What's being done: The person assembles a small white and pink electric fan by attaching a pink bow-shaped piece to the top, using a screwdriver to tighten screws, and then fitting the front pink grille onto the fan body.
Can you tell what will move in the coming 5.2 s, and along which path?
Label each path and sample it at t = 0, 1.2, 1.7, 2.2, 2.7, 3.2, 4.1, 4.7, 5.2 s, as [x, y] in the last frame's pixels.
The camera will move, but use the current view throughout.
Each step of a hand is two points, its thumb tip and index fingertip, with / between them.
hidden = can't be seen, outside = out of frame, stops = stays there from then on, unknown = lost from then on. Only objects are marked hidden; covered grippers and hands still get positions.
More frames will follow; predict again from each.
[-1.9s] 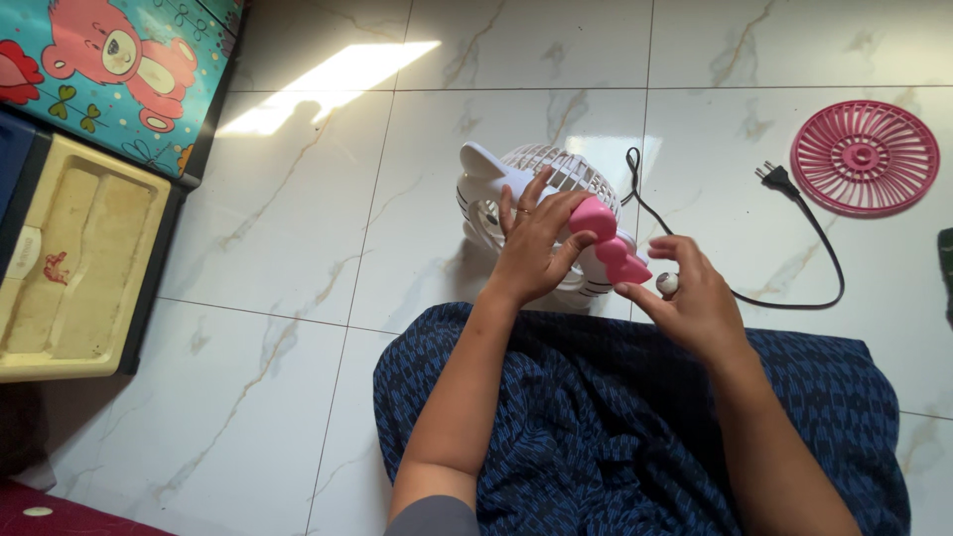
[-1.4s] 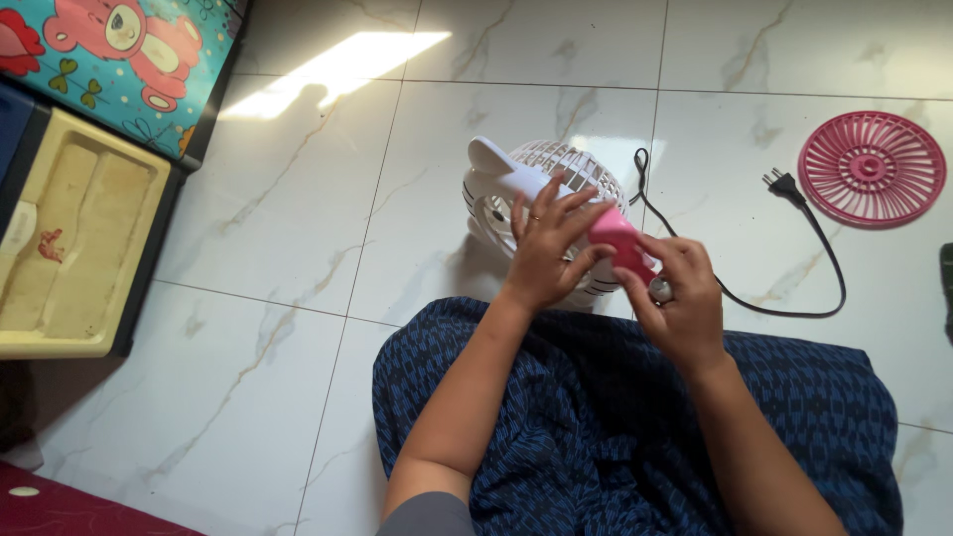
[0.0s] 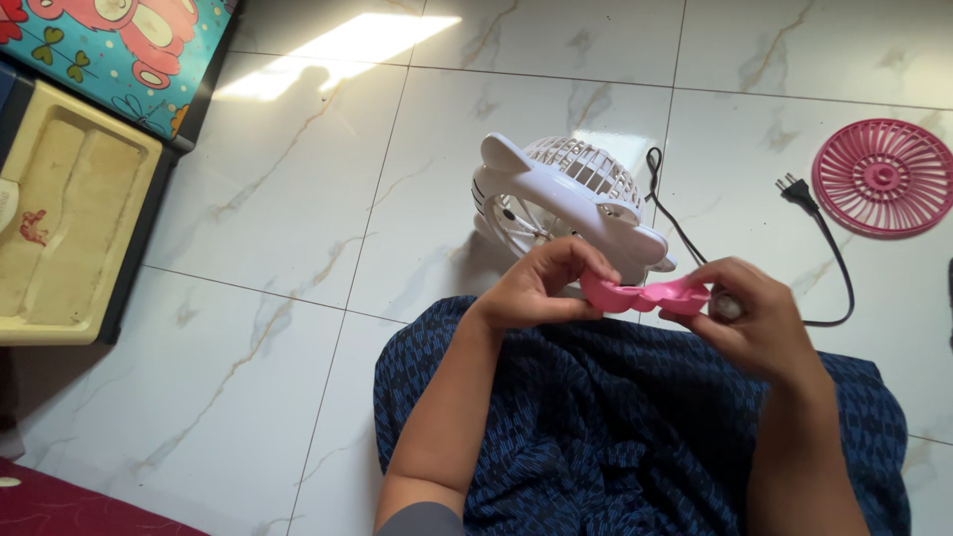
white fan body: [563, 201] [563, 201] [563, 201] [563, 201] [561, 197] [592, 177] [563, 159] stops
pink plastic bow: [643, 296] [622, 243] [624, 245] [629, 246] [633, 241] [576, 234] [514, 207] [524, 201] [524, 204]
amber-handled screwdriver: [725, 307] [691, 302] [634, 284] stops
left hand: [594, 315]/[603, 278] [583, 217]/[584, 199] [595, 231]/[593, 197] [613, 240]/[609, 197] [611, 232]/[593, 206] [582, 236]/[571, 206] [521, 205]/[517, 179] [532, 208]/[520, 180] [543, 218]/[520, 185]
right hand: [678, 315]/[686, 288] [705, 235]/[713, 219] [683, 240]/[702, 224] [614, 265]/[645, 224] [613, 255]/[652, 217] [548, 300]/[595, 244] [549, 209]/[552, 197] stops

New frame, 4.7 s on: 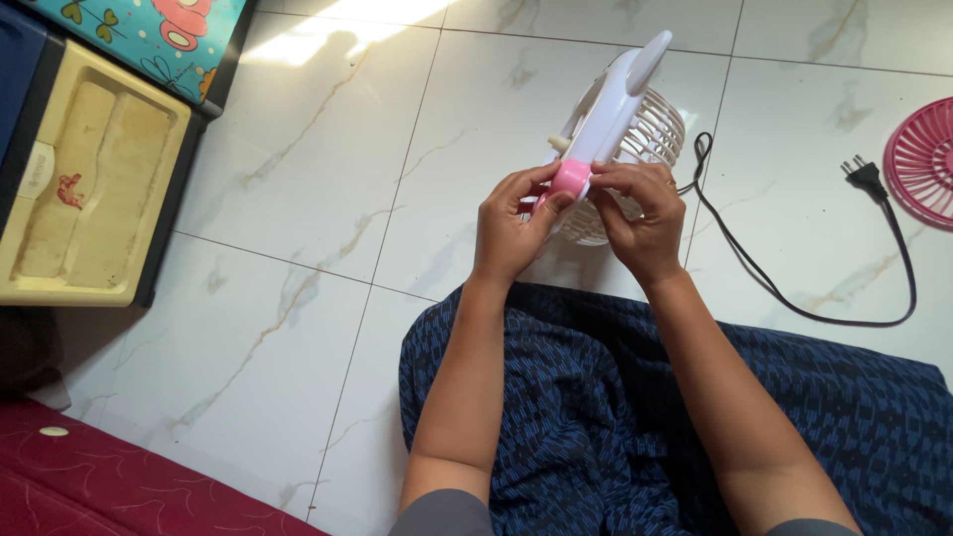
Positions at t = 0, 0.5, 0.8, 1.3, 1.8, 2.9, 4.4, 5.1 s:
white fan body: [618, 141] [621, 141] [620, 144] [606, 149] [600, 148] [593, 151] [601, 134] [601, 134]
pink plastic bow: [563, 188] [564, 191] [557, 188] [550, 202] [550, 200] [556, 197] [496, 167] [520, 185]
left hand: [573, 195]/[559, 163] [584, 207]/[560, 170] [581, 205]/[556, 167] [543, 202]/[552, 168] [529, 208]/[537, 197] [545, 247]/[532, 201] [486, 190]/[512, 188] [524, 201]/[513, 161]
right hand: [593, 190]/[597, 181] [590, 190]/[599, 180] [588, 184]/[597, 176] [573, 184]/[547, 162] [586, 175]/[555, 153] [597, 176]/[566, 159] [553, 214]/[540, 181] [548, 187]/[539, 168]

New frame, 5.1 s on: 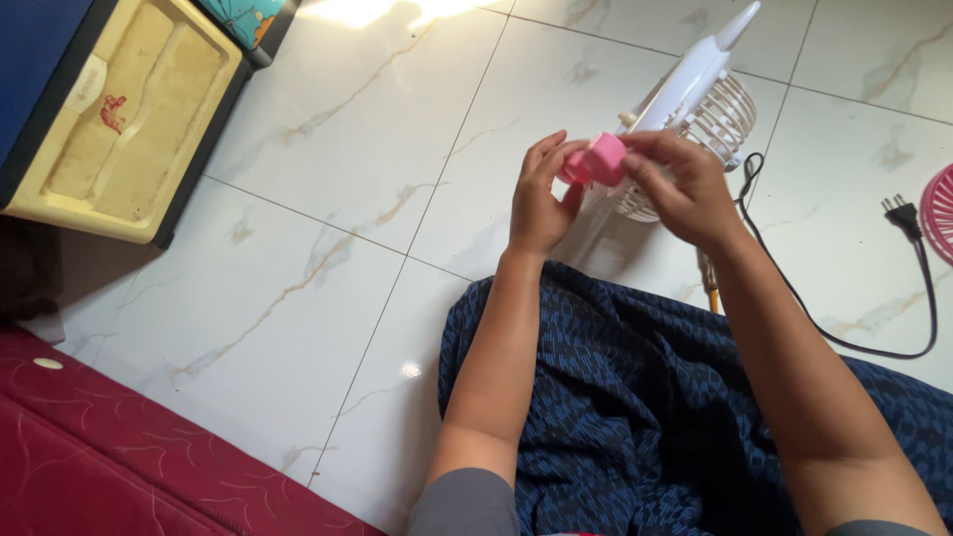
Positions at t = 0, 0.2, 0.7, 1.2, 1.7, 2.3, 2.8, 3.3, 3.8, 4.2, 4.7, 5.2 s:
white fan body: [688, 119] [673, 130] [679, 135] [677, 133] [680, 129] [682, 126] [684, 124] [687, 126] [687, 125] [690, 129] [705, 138] [703, 140]
pink plastic bow: [593, 162] [592, 148] [615, 141] [627, 161] [623, 162] [623, 162] [618, 156] [623, 150] [626, 160] [626, 155] [638, 165] [627, 181]
left hand: [587, 183]/[586, 140] [598, 179]/[573, 129] [606, 166]/[600, 136] [624, 190]/[614, 156] [599, 181]/[616, 144] [617, 163]/[616, 147] [604, 168]/[609, 132] [608, 166]/[609, 138] [609, 177]/[617, 145] [610, 171]/[615, 144] [636, 187]/[633, 156] [650, 230]/[624, 162]
right hand: [627, 164]/[618, 145] [698, 115]/[700, 81] [675, 136]/[665, 116] [669, 141]/[668, 117] [672, 144]/[666, 114] [665, 145]/[665, 113] [665, 144]/[667, 112] [664, 144]/[667, 110] [663, 146]/[667, 110] [660, 147]/[667, 110] [666, 155]/[670, 122] [664, 159]/[670, 125]

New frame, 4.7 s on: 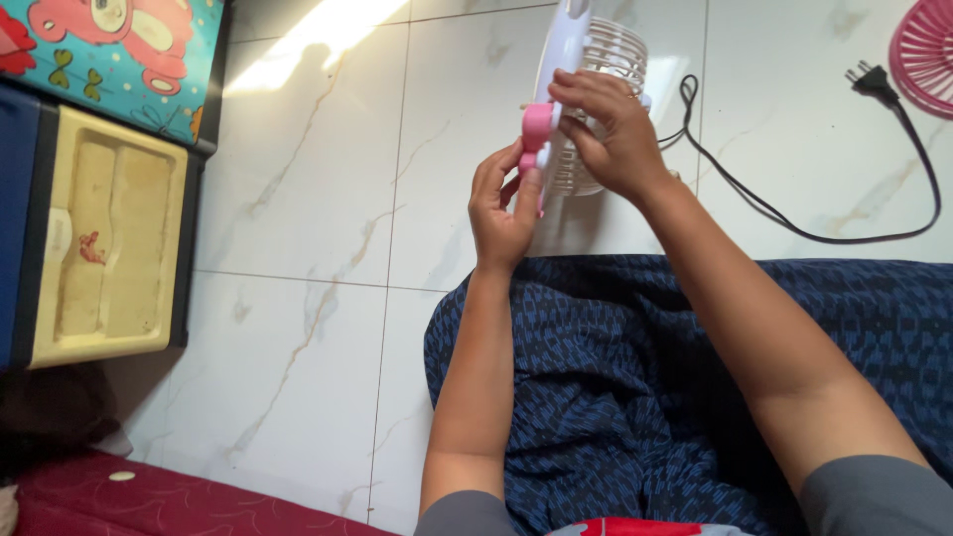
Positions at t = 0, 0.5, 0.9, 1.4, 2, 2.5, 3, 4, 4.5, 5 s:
white fan body: [588, 97] [587, 99] [585, 109] [599, 113] [592, 116] [594, 112] [589, 114] [587, 123] [581, 137] [579, 139]
pink plastic bow: [532, 146] [530, 163] [567, 181] [573, 178] [527, 174] [541, 171] [591, 214] [679, 177] [741, 172] [730, 167]
left hand: [537, 168]/[523, 138] [570, 203]/[520, 146] [599, 228]/[551, 171] [579, 183]/[568, 158] [534, 176]/[522, 155] [517, 172]/[523, 148] [585, 223]/[578, 185] [606, 206]/[565, 154] [623, 200]/[599, 161] [614, 183]/[596, 154]
right hand: [560, 125]/[549, 92] [559, 129]/[550, 95] [595, 136]/[575, 113] [636, 130]/[612, 108] [632, 117]/[604, 100] [637, 136]/[624, 89] [592, 253]/[607, 217] [642, 205]/[674, 187] [658, 176]/[713, 170] [649, 177]/[703, 171]

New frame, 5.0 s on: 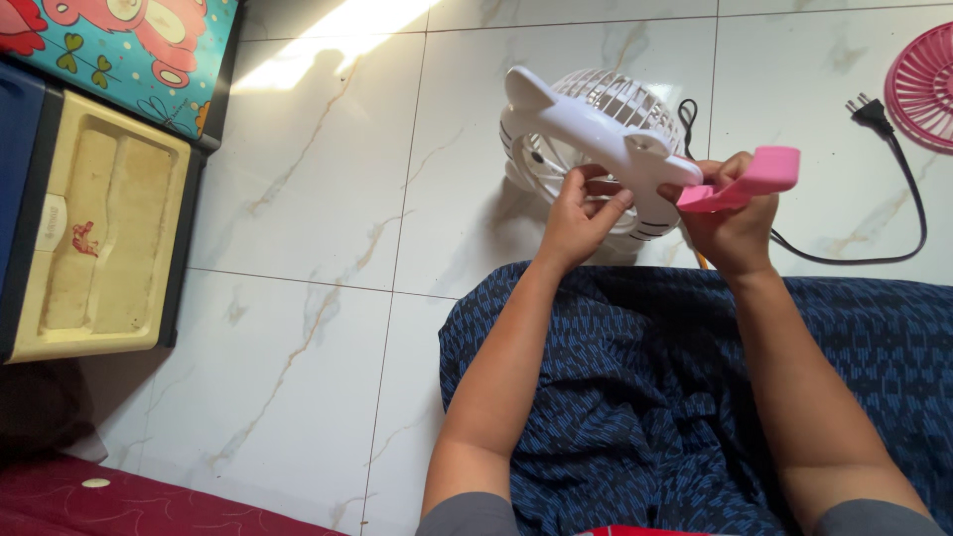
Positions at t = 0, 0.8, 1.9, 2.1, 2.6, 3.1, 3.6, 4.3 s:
pink plastic bow: [740, 183] [714, 185] [657, 183] [658, 179] [661, 181] [607, 204] [533, 180] [511, 154]
left hand: [625, 195]/[607, 167] [639, 175]/[631, 139] [635, 193]/[622, 145] [634, 193]/[617, 145] [636, 194]/[627, 136] [578, 191]/[568, 154] [550, 201]/[524, 170] [517, 180]/[502, 142]
right hand: [660, 190]/[713, 186] [688, 222]/[741, 182] [663, 207]/[705, 181] [665, 209]/[704, 183] [670, 212]/[703, 185] [600, 243]/[631, 221] [520, 287]/[546, 239] [608, 308]/[610, 267]

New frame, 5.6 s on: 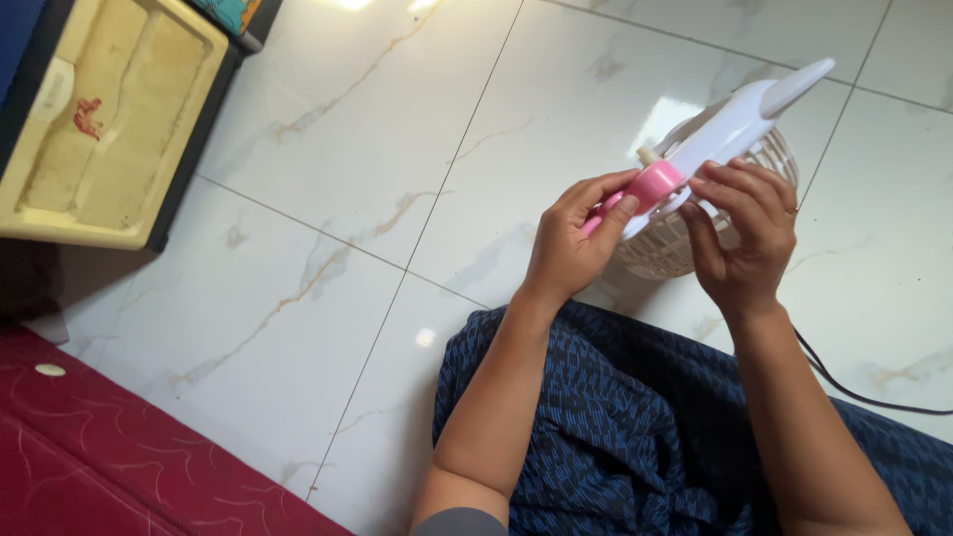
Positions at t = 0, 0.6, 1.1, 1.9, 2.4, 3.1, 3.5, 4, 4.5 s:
white fan body: [712, 171] [723, 179] [733, 183] [727, 200] [725, 192] [727, 191] [723, 191] [712, 203] [694, 192]
pink plastic bow: [637, 197] [638, 209] [645, 203] [656, 197] [652, 196] [653, 195] [652, 194] [641, 187] [625, 174]
left hand: [630, 202]/[635, 175] [655, 233]/[642, 189] [651, 228]/[640, 183] [652, 230]/[639, 168] [644, 229]/[634, 168] [645, 226]/[643, 172] [642, 222]/[640, 171] [625, 217]/[629, 162] [611, 201]/[614, 151]
right hand: [681, 201]/[695, 186] [680, 204]/[698, 193] [689, 199]/[692, 173] [689, 200]/[688, 187] [685, 202]/[693, 190] [684, 199]/[687, 185] [688, 202]/[689, 185] [794, 336]/[800, 321] [741, 297]/[727, 283]

